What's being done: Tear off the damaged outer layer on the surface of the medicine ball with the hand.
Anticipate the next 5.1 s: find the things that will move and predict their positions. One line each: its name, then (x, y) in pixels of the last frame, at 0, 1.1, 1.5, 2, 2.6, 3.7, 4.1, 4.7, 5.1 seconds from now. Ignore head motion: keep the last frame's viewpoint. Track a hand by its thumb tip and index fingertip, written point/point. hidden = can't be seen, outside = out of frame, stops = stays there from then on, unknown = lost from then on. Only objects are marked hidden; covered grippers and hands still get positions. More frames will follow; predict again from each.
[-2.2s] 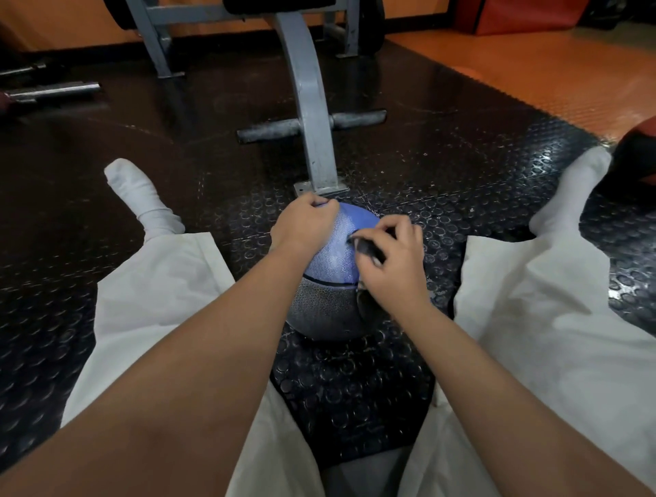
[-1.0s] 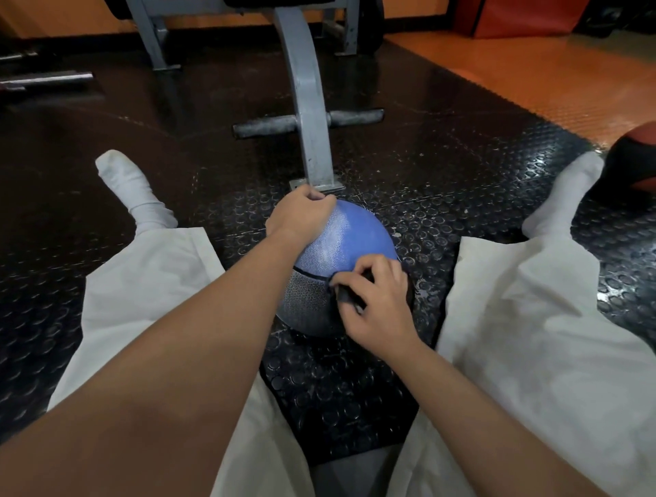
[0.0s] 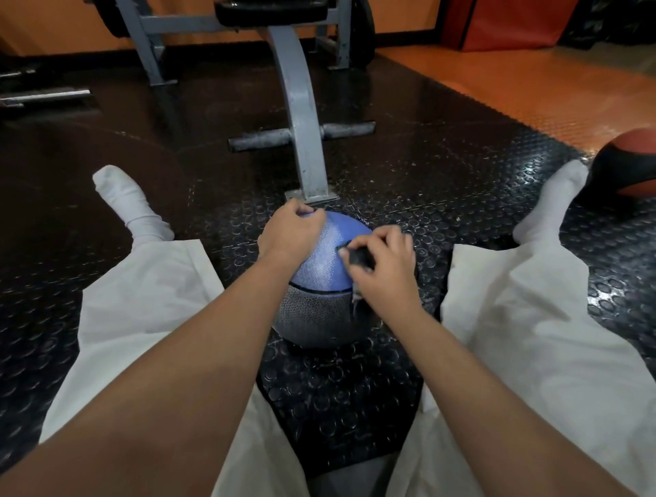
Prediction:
dark cloth-like scrap: (363, 271) (359, 261) (361, 261) (356, 264) (348, 266) (330, 308) (331, 290) (326, 315) (334, 268)
left hand: (320, 208)/(316, 214) (318, 209)/(315, 218) (316, 210)/(312, 218) (315, 212)/(311, 220) (306, 210)/(300, 222) (295, 211)/(289, 224) (298, 209)/(293, 221) (300, 210)/(294, 223) (303, 211)/(296, 223)
right hand: (342, 250)/(349, 248) (338, 222)/(338, 217) (337, 212)/(339, 207) (336, 212)/(335, 205) (333, 234)/(330, 229) (318, 294)/(316, 287) (321, 273)/(317, 266) (317, 310)/(311, 297) (320, 250)/(317, 242)

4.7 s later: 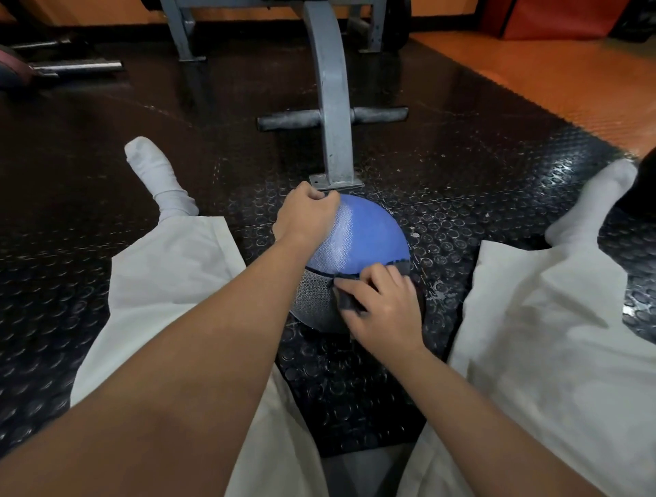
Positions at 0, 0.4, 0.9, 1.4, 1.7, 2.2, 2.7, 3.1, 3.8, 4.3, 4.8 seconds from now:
blue and black medicine ball: (346, 264) (348, 264) (352, 265) (350, 266) (349, 268) (346, 267) (348, 275) (351, 279) (351, 281) (356, 279) (358, 281)
dark cloth-like scrap: (352, 299) (363, 254) (380, 247) (371, 250) (372, 251) (370, 251) (380, 267) (379, 270) (364, 260) (372, 257) (375, 269)
left hand: (330, 192)/(323, 205) (334, 193)/(326, 205) (349, 193)/(340, 203) (341, 196)/(337, 207) (340, 198)/(336, 209) (333, 197)/(346, 193) (343, 203)/(358, 198) (344, 206)/(366, 206) (334, 208)/(352, 205) (337, 203)/(345, 199) (331, 206)/(343, 202)
right hand: (343, 294)/(337, 281) (351, 233)/(347, 225) (370, 215)/(368, 215) (361, 211)/(356, 205) (357, 213)/(353, 206) (357, 219)/(351, 213) (365, 226)/(359, 219) (366, 229)/(359, 220) (345, 266)/(355, 241) (363, 254)/(364, 231) (361, 212)/(356, 203)

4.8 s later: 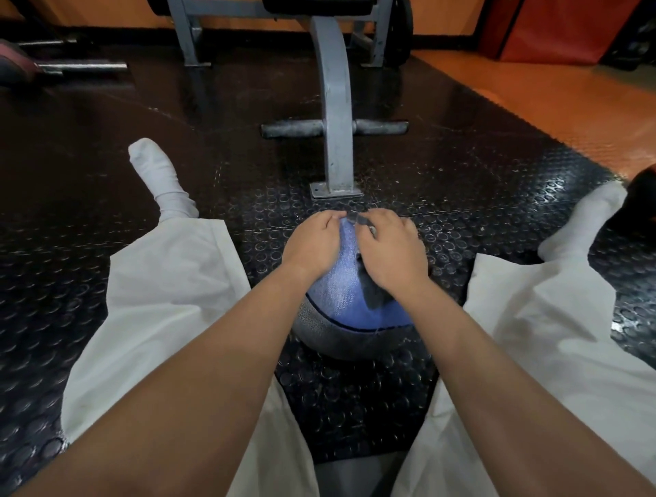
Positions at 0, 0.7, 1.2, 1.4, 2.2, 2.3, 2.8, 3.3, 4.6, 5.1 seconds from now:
blue and black medicine ball: (357, 288) (349, 289) (357, 292) (354, 291) (364, 308) (366, 307) (360, 306) (362, 306) stops
dark cloth-like scrap: (374, 277) (364, 266) (382, 289) (376, 274) (403, 308) (404, 305) (390, 306) (380, 320) (381, 315) (387, 306)
left hand: (333, 214)/(344, 210) (332, 214)/(346, 213) (337, 216)/(350, 213) (339, 214)/(347, 216) (364, 228)/(374, 229) (367, 226)/(375, 228) (349, 227)/(360, 225) (355, 226)/(363, 228) (345, 223)/(353, 231) (328, 229)/(342, 225)
right hand: (362, 221)/(358, 212) (353, 256)/(345, 232) (371, 234)/(363, 220) (366, 275)/(359, 246) (399, 246)/(387, 243) (400, 239)/(394, 247) (379, 240)/(370, 248) (361, 266)/(351, 252) (359, 263)/(346, 248) (360, 238)/(352, 233)

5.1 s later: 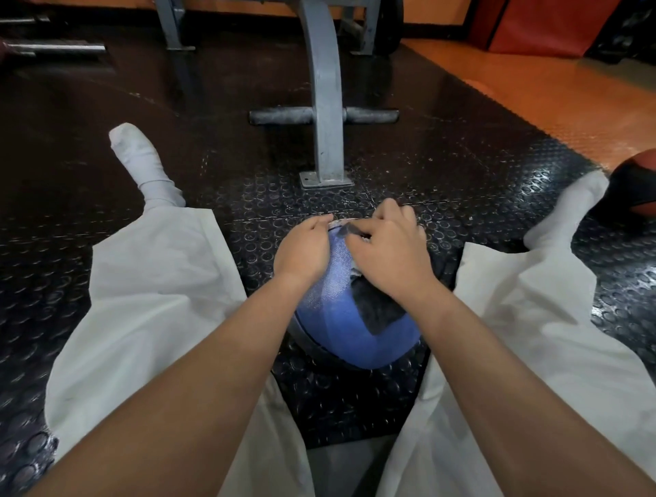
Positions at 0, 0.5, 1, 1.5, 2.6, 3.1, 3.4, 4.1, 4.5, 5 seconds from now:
blue and black medicine ball: (357, 294) (363, 294) (373, 295) (371, 295) (374, 292) (374, 294) (373, 295) (371, 292) (377, 300) (376, 303)
dark cloth-like scrap: (378, 292) (382, 286) (398, 287) (395, 285) (411, 282) (407, 288) (407, 309) (404, 287) (405, 287) (397, 300)
left hand: (319, 216)/(333, 212) (332, 216)/(348, 221) (344, 218)/(358, 216) (341, 218)/(358, 217) (337, 217)/(355, 210) (341, 217)/(364, 214) (348, 217)/(374, 217) (342, 213)/(365, 214) (352, 215)/(376, 219) (351, 224)/(377, 223)
right hand: (352, 224)/(343, 220) (357, 219)/(349, 219) (376, 221)/(365, 218) (366, 222)/(355, 223) (401, 221)/(385, 218) (386, 221)/(369, 220) (385, 247)/(365, 241) (386, 223)/(385, 222) (383, 215)/(379, 215) (380, 228)/(372, 224)

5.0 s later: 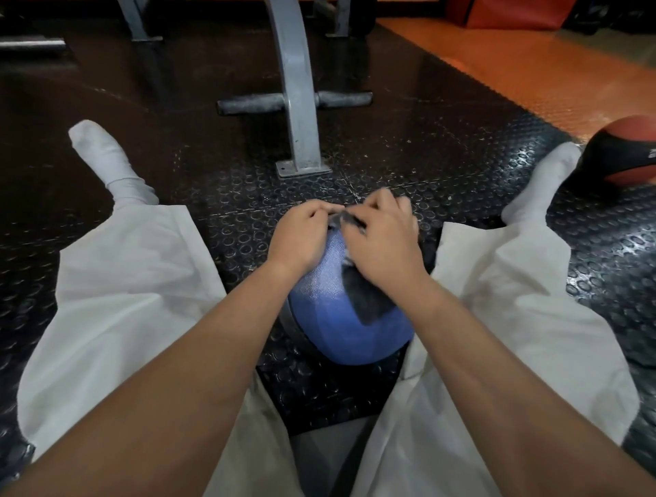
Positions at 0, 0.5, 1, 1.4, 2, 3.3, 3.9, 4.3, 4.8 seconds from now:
blue and black medicine ball: (350, 288) (346, 282) (342, 277) (346, 273) (340, 272) (345, 261) stops
dark cloth-like scrap: (369, 284) (360, 282) (356, 276) (356, 261) (349, 258) (362, 251) (357, 255) (351, 244) (360, 247)
left hand: (320, 210)/(346, 208) (316, 204)/(340, 204) (302, 201)/(322, 204) (311, 202)/(310, 216) (306, 198)/(304, 182) (308, 193)/(324, 189) (316, 197)/(332, 191) (306, 201)/(326, 195) (309, 201)/(324, 192)
right hand: (346, 212)/(340, 209) (347, 213)/(346, 210) (337, 265)/(333, 249) (352, 242)/(347, 226) (333, 269)/(326, 243) (345, 188)/(342, 178) (350, 195)/(351, 190) (342, 238)/(331, 220) (355, 247)/(355, 221)

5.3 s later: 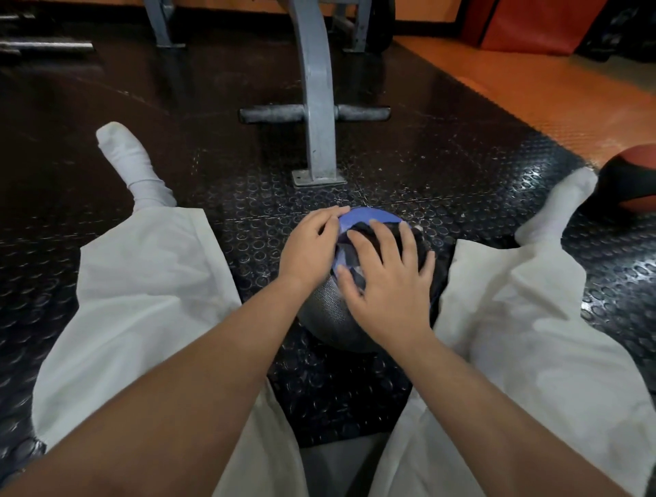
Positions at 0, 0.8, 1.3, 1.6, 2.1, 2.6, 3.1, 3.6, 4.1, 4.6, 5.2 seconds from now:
blue and black medicine ball: (362, 281) (366, 281) (363, 272) (356, 270) (358, 269) (366, 271) (370, 277) (378, 281) stops
dark cloth-like scrap: (379, 251) (374, 257) (382, 228) (371, 230) (375, 220) (379, 205) (367, 198) (386, 215) (393, 240) (387, 243) (383, 239)
left hand: (331, 215)/(350, 208) (331, 219)/(345, 206) (321, 214)/(332, 202) (324, 213)/(323, 200) (326, 211)/(328, 197) (333, 212)/(342, 201) (346, 206)/(354, 200) (360, 206)/(372, 211) (357, 206)/(373, 207) (347, 211)/(366, 208) (342, 214)/(362, 214)
right hand: (341, 270)/(351, 243) (363, 204)/(362, 190) (376, 221)/(379, 205) (369, 232)/(368, 212) (366, 212)/(365, 195) (368, 200)/(380, 175) (369, 190)/(371, 184) (385, 208)/(383, 196) (373, 233)/(379, 211) (371, 246)/(368, 219) (358, 240)/(369, 201)

